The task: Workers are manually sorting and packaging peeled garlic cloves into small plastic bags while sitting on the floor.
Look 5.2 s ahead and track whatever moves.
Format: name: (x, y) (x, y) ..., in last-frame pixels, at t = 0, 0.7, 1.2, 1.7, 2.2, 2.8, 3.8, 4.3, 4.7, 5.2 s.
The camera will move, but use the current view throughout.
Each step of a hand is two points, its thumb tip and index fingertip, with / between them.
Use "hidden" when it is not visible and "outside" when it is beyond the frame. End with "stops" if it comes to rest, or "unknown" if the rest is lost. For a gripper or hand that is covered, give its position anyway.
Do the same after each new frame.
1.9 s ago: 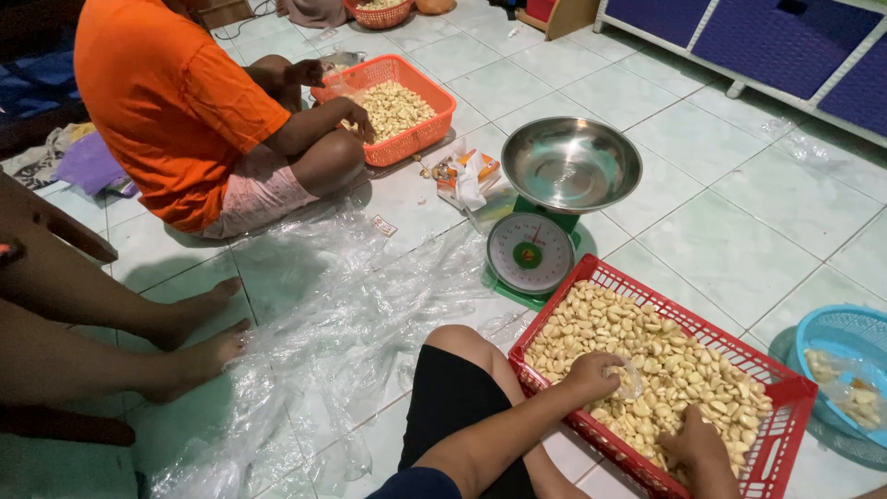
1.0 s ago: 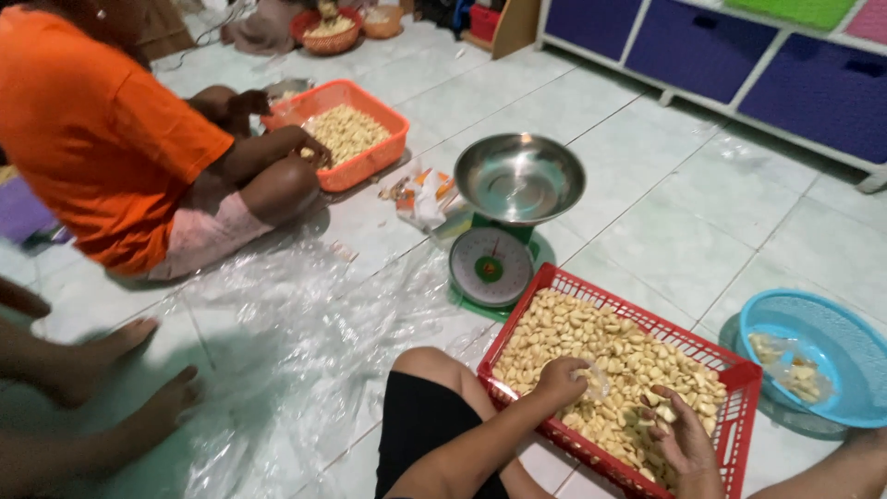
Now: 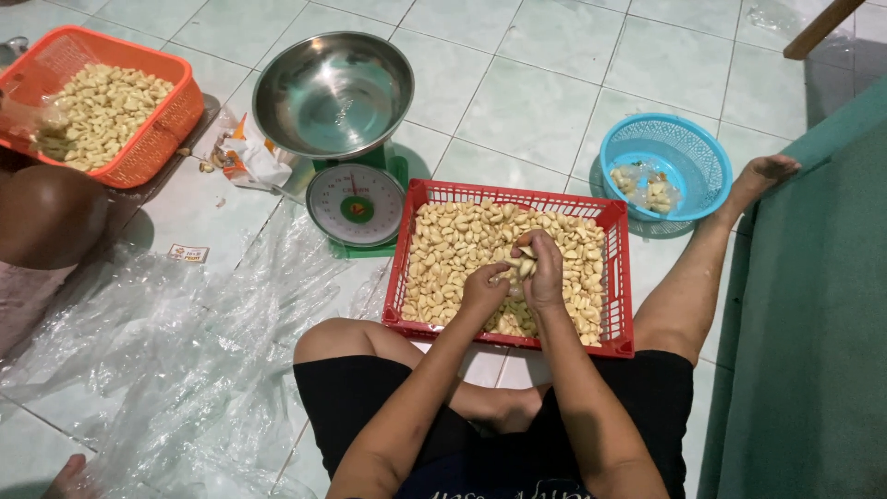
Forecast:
small clear plastic bag of garlic: (511, 281) (508, 276) (491, 272) (464, 270) (471, 272) (469, 273) stops
left hand: (508, 281)/(509, 266) (502, 277)/(505, 262) (483, 279)/(488, 260) (452, 275)/(456, 259) (457, 275)/(462, 257) (458, 273)/(461, 256) (456, 272)/(462, 257) (456, 275)/(462, 259) (458, 275)/(462, 259) (460, 284)/(465, 267)
right hand: (540, 233)/(524, 238) (524, 241)/(514, 254) (554, 237)/(546, 242) (511, 309)/(523, 284) (508, 317)/(511, 299) (537, 262)/(517, 263) (500, 380)/(497, 364) (493, 378)/(485, 373) (477, 362)/(464, 362) (545, 272)/(540, 266)

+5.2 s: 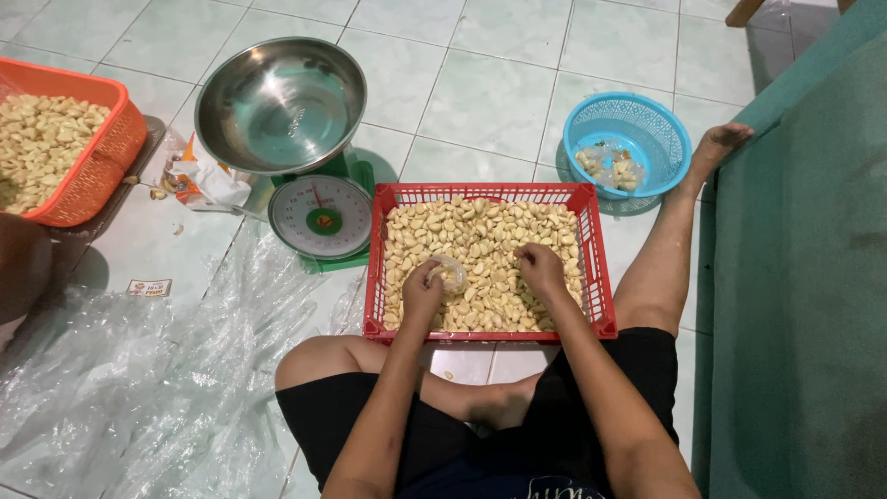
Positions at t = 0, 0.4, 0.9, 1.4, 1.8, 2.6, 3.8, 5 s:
right hand: (521, 261)/(516, 255) (500, 253)/(503, 253) (504, 252)/(506, 251) (506, 250)/(510, 249) (498, 253)/(496, 246) (461, 257)/(459, 257) (493, 247)/(485, 241) (534, 233)/(531, 218)

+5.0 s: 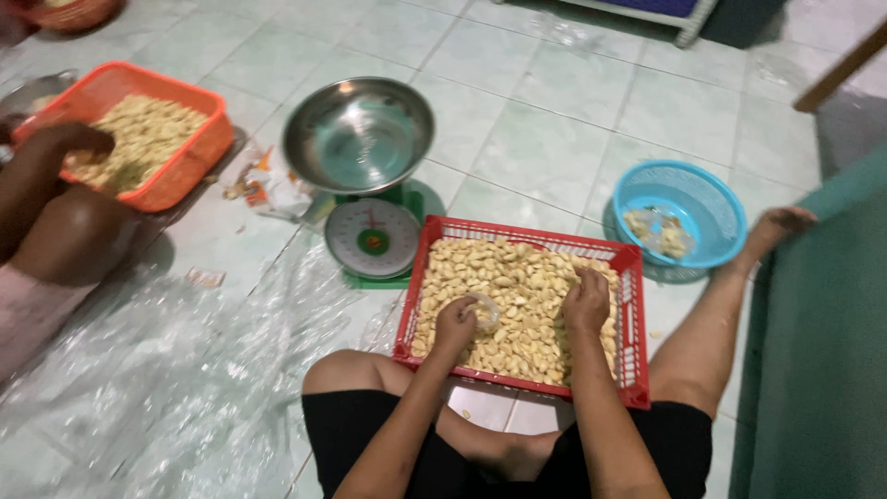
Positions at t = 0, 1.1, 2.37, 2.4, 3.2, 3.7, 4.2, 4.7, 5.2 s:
small clear plastic bag of garlic: (482, 315) (487, 306) (489, 308) (490, 308) (490, 306) (521, 304) (509, 313) stops
handful of peeled garlic cloves: hidden hidden hidden hidden (560, 319) (577, 310) hidden hidden hidden
left hand: (473, 314)/(476, 299) (479, 305)/(484, 291) (479, 307)/(483, 291) (478, 307)/(482, 291) (478, 307)/(482, 290) (509, 307)/(514, 287) (498, 312)/(505, 296) (502, 314)/(509, 297) (498, 308)/(502, 291)
right hand: (577, 285)/(576, 269) (534, 300)/(555, 284) (534, 313)/(536, 305) (536, 315)/(536, 304) (546, 313)/(545, 302) (588, 283)/(567, 284) (547, 320)/(549, 310) (530, 342)/(539, 325) (536, 347)/(531, 329)

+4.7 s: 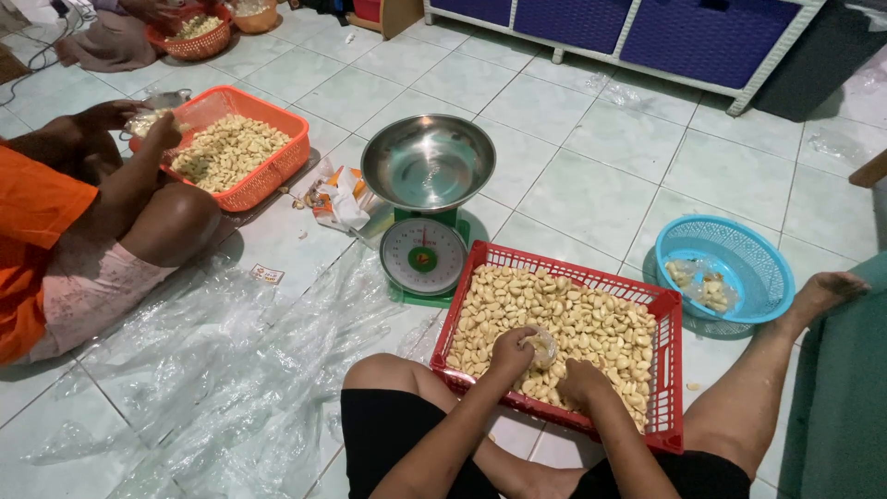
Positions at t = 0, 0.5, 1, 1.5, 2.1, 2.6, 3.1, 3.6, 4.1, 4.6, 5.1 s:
small clear plastic bag of garlic: (541, 348) (540, 348) (547, 344) (560, 338) stops
handful of peeled garlic cloves: hidden hidden (583, 355) (598, 320) (602, 322) (603, 324) (610, 318) (597, 322) (590, 326) (583, 331) hidden
left hand: (531, 349)/(540, 334) (527, 343)/(534, 328) (539, 347)/(546, 331) (552, 338)/(559, 322) (559, 341)/(566, 326) (557, 343)/(565, 327) (556, 340)/(563, 325) (565, 344)/(570, 328) (567, 345)/(574, 330) (569, 346)/(575, 325) (557, 341)/(567, 322)
right hand: (555, 384)/(566, 369) (562, 389)/(558, 372) (594, 345)/(584, 332) (614, 304)/(594, 295) (628, 302)/(605, 296) (623, 301)/(603, 296) (644, 299)/(618, 293) (618, 296)/(606, 294) (610, 302)/(596, 304) (601, 306)/(586, 316) (616, 309)/(608, 311)

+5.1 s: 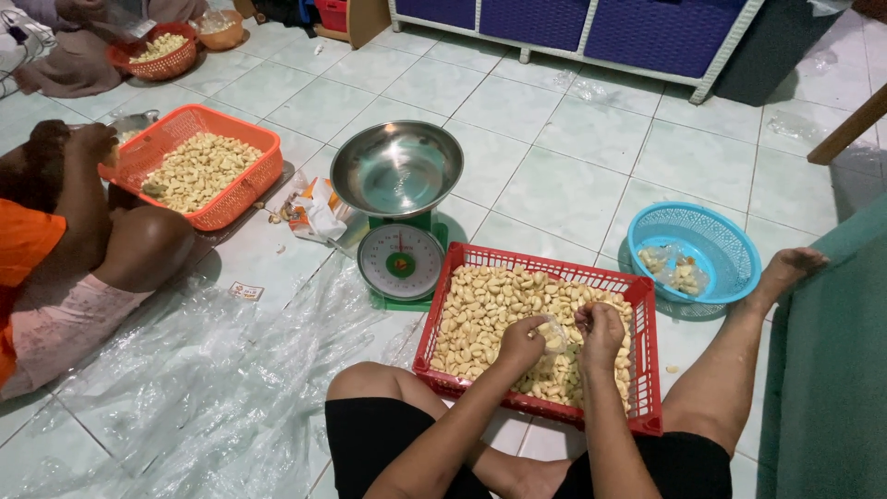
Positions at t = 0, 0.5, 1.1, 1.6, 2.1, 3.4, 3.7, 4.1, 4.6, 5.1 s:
small clear plastic bag of garlic: (552, 340) (542, 342) (540, 342) (531, 325) (537, 330) (541, 315) (533, 317) stops
left hand: (542, 340)/(551, 320) (539, 335)/(540, 321) (529, 336)/(540, 320) (522, 323)/(533, 305) (524, 324)/(539, 308) (523, 301)/(541, 293) (522, 297)/(540, 291) (512, 287)/(534, 281) (521, 296)/(542, 282) (519, 297)/(541, 282)
right hand: (598, 303)/(591, 306) (539, 383)/(549, 373) (549, 395)/(554, 391) (565, 366)/(561, 356) (550, 318)/(542, 299) (570, 297)/(572, 288) (545, 308)/(552, 288) (570, 294)/(567, 283) (531, 388)/(535, 377) (558, 345)/(551, 339)

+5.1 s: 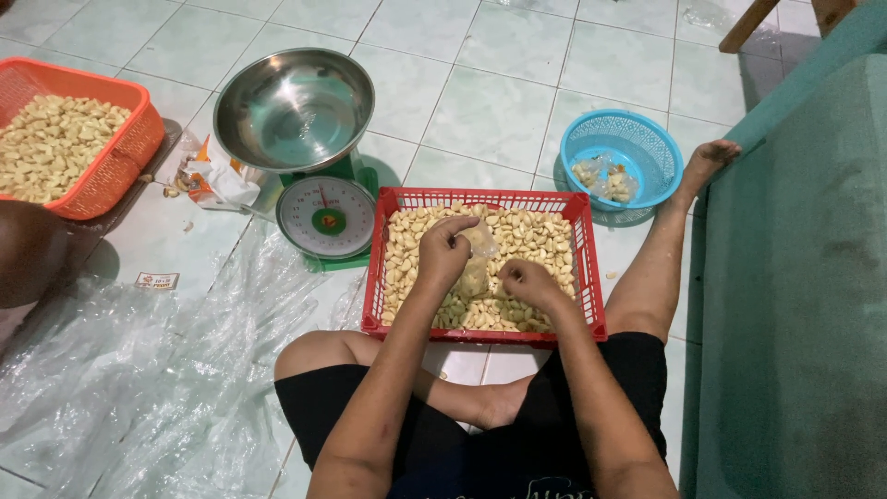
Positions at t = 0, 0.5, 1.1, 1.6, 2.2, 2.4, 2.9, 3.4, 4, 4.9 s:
small clear plastic bag of garlic: (475, 261) (476, 261) (481, 248) (448, 217) (295, 82) (310, 106) (315, 112) (322, 113) (330, 113) (260, 71)
left hand: (460, 242)/(480, 222) (464, 242)/(482, 221) (497, 279)/(471, 221) (441, 177)/(453, 191) (273, 35)/(285, 35) (286, 63)/(299, 67) (319, 107)/(315, 95) (331, 144)/(288, 103) (357, 141)/(300, 88) (264, 14)/(288, 19)
right hand: (506, 281)/(499, 275) (501, 226)/(490, 215) (505, 233)/(504, 226) (510, 251)/(507, 244) (488, 285)/(484, 283) (488, 285)/(483, 284) (483, 288)/(478, 283) (476, 285)/(471, 278) (478, 281)/(472, 274) (483, 278)/(479, 270)

